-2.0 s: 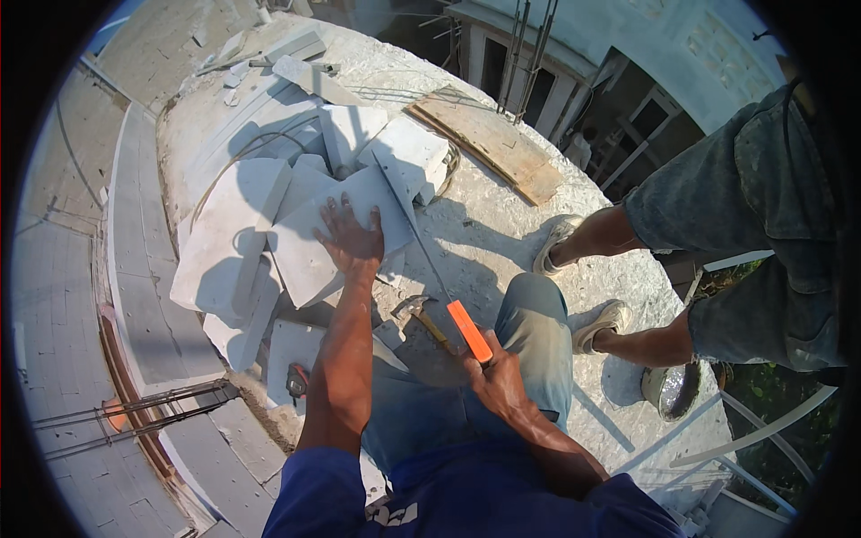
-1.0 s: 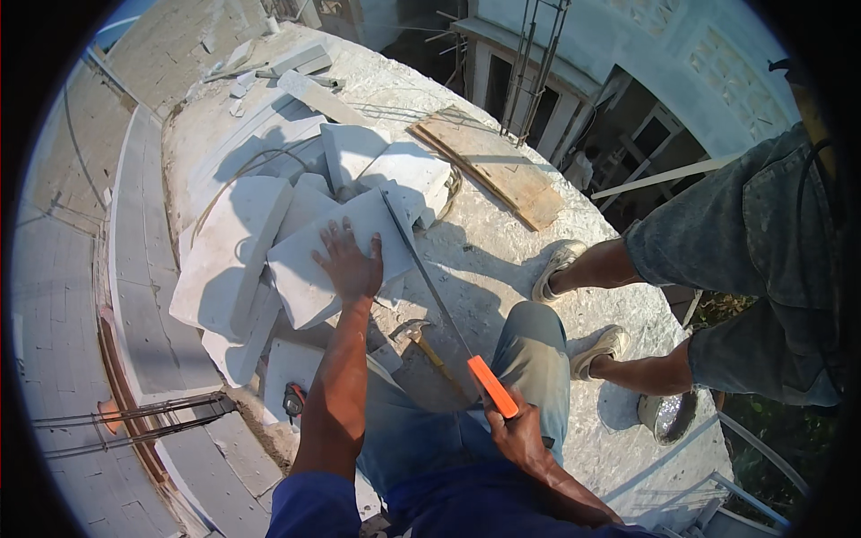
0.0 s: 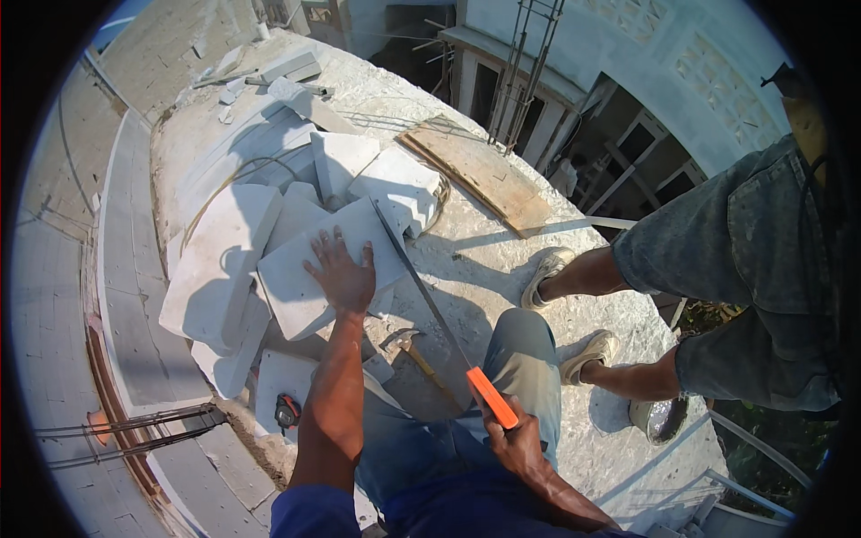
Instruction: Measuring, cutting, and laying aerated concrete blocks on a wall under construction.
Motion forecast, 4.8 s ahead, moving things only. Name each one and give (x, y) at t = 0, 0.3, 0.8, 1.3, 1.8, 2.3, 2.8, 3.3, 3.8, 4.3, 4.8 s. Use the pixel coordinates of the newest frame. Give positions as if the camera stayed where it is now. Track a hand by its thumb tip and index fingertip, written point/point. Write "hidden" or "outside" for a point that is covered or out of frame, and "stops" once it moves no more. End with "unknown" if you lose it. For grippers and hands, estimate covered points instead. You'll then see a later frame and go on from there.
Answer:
hand saw with orange handle: (447, 330) (424, 309) (421, 308) (433, 321) (442, 331) (436, 315) (441, 317) (450, 258) (446, 298) (440, 297) (449, 326)
right hand: (483, 411)/(484, 393) (461, 391)/(465, 372) (461, 384)/(462, 367) (475, 397)/(478, 377) (483, 414)/(483, 385) (479, 394)/(478, 373) (484, 396)/(483, 377) (505, 359)/(503, 353) (512, 353)/(511, 362) (485, 376)/(486, 361) (490, 400)/(490, 380)

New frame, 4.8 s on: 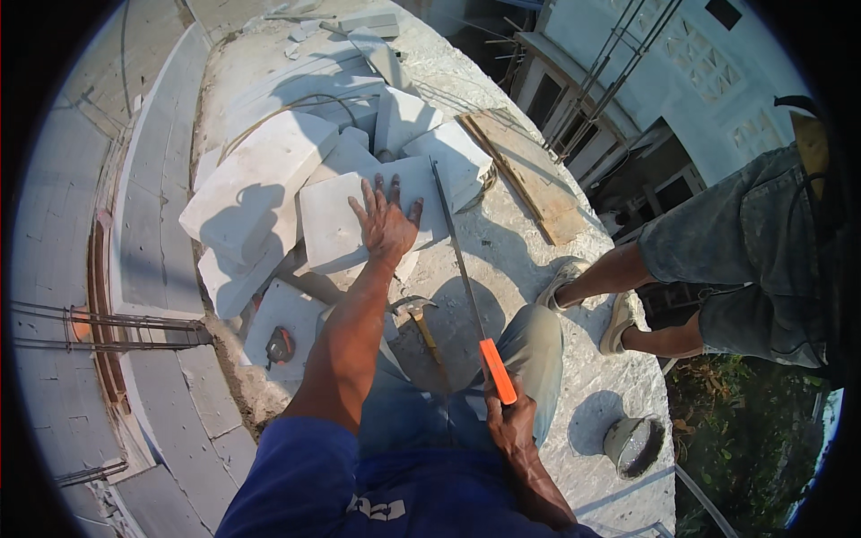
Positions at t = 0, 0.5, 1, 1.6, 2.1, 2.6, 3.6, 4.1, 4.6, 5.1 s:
hand saw with orange handle: (471, 299) (475, 310) (471, 313) (476, 313) (468, 310) (468, 307) (470, 277) (454, 242) stops
right hand: (490, 382)/(496, 362) (492, 398)/(498, 378) (488, 401)/(493, 385) (495, 406)/(499, 386) (483, 410)/(492, 381) (486, 399)/(492, 374) (481, 361)/(487, 346) (470, 330)/(475, 320) (465, 332)/(473, 312) (457, 323)/(465, 308)

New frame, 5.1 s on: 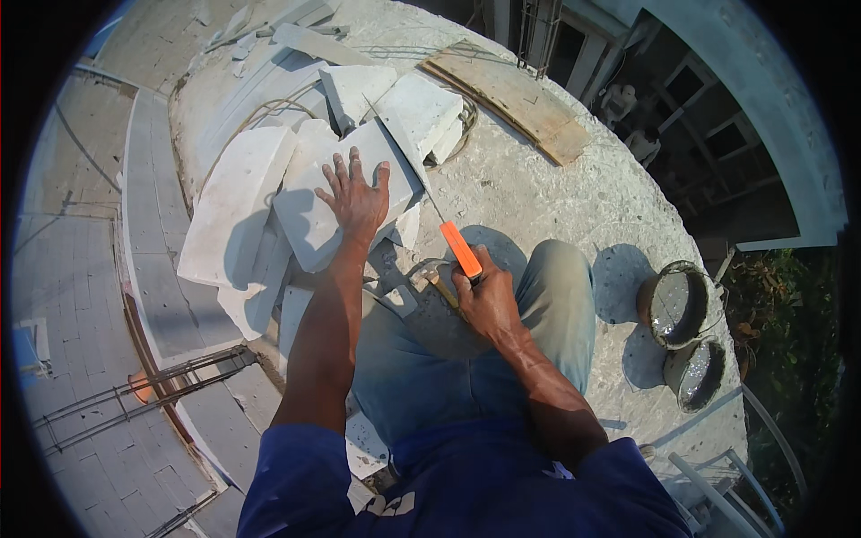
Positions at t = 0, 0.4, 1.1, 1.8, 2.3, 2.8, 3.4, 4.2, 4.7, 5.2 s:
hand saw with orange handle: (430, 199) (458, 243) (429, 210) (468, 265) (473, 268) (467, 255) (440, 199) (471, 274) (473, 275) (467, 262)
right hand: (463, 285)/(468, 266) (487, 330)/(493, 299) (455, 281)/(460, 260) (499, 350)/(503, 318) (505, 356)/(508, 327) (494, 337)/(500, 308) (469, 289)/(475, 263) (504, 352)/(509, 320) (499, 346)/(504, 314) (493, 335)/(502, 305)

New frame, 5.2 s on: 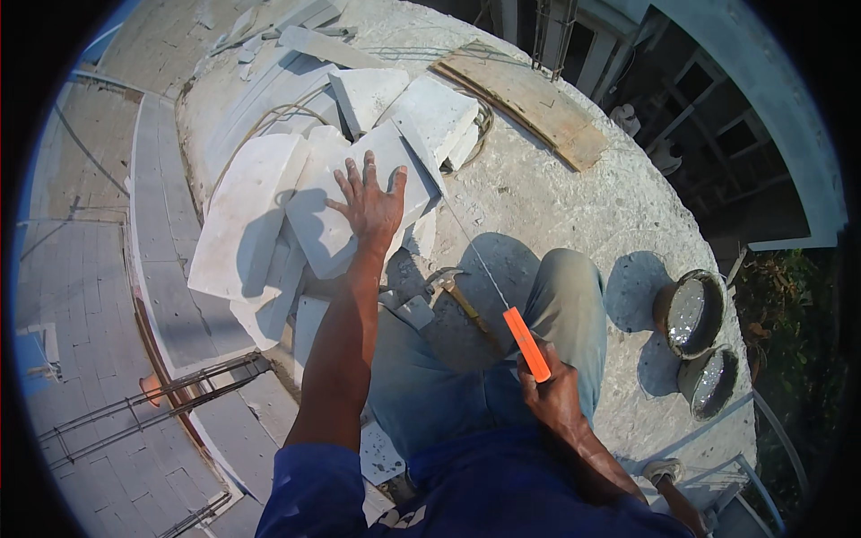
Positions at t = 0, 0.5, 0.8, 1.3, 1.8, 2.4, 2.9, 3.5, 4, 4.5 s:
hand saw with orange handle: (488, 274) (487, 268) (448, 225) (452, 231) (460, 242) (484, 270) (477, 250) (449, 191) (444, 188) (445, 199)
right hand: (514, 349)/(523, 318) (513, 348)/(521, 319) (485, 310)/(493, 285) (487, 315)/(496, 286) (494, 324)/(504, 291) (514, 350)/(523, 315) (508, 332)/(518, 301) (484, 269)/(491, 245) (483, 272)/(488, 249) (480, 278)/(486, 254)

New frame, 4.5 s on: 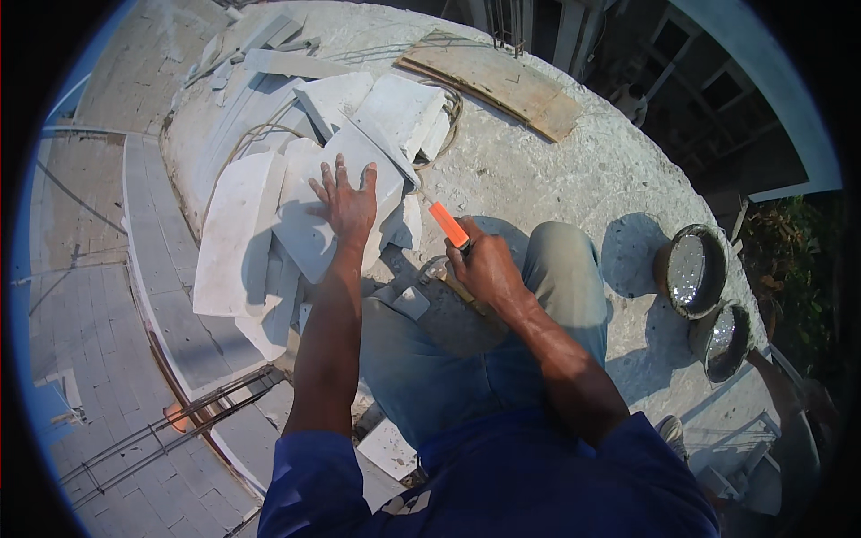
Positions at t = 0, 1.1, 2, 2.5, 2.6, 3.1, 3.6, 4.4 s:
hand saw with orange handle: (416, 183) (436, 199) (509, 146) (490, 212) (485, 223) (453, 247) stops
right hand: (460, 257)/(464, 232) (483, 249)/(481, 235) (575, 202)/(568, 179) (554, 192)/(549, 175) (552, 184)/(547, 167) (523, 155)/(519, 142) (328, 177)/(332, 147) (336, 162)/(321, 149)

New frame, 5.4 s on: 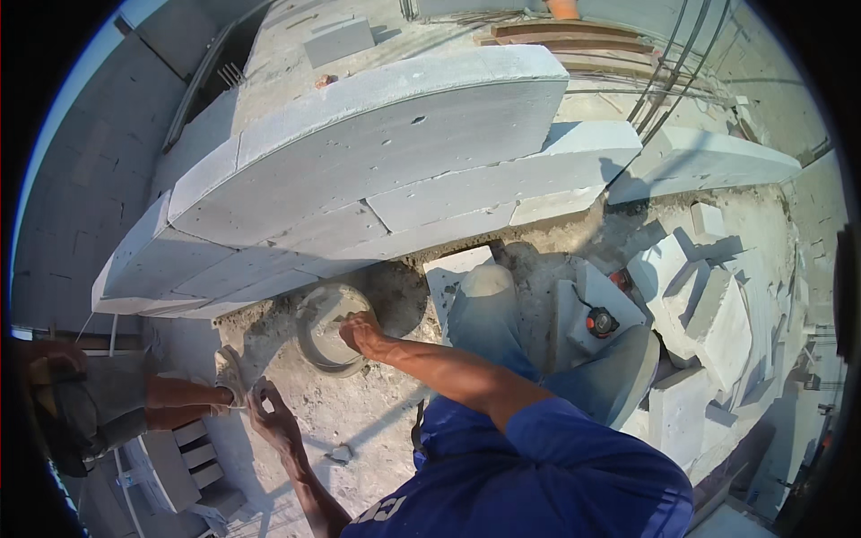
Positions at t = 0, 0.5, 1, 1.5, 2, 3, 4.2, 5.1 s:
trowel with wooden handle: (342, 320) (322, 314) (597, 242) (618, 145) (612, 152) (664, 144) (576, 159) (565, 157)
left hand: (266, 387)/(263, 381) (148, 158)/(146, 128) (215, 88)/(205, 88) (230, 86)/(218, 93) (309, 143)/(299, 101) (295, 124)/(299, 97) (293, 122)/(295, 98) (290, 116)/(295, 95)
right hand: (358, 327)/(360, 324) (356, 312)/(372, 314) (645, 271)/(639, 293) (647, 176)/(652, 170) (631, 162)/(640, 179) (672, 180)/(683, 169) (534, 186)/(539, 199) (573, 188)/(543, 192)

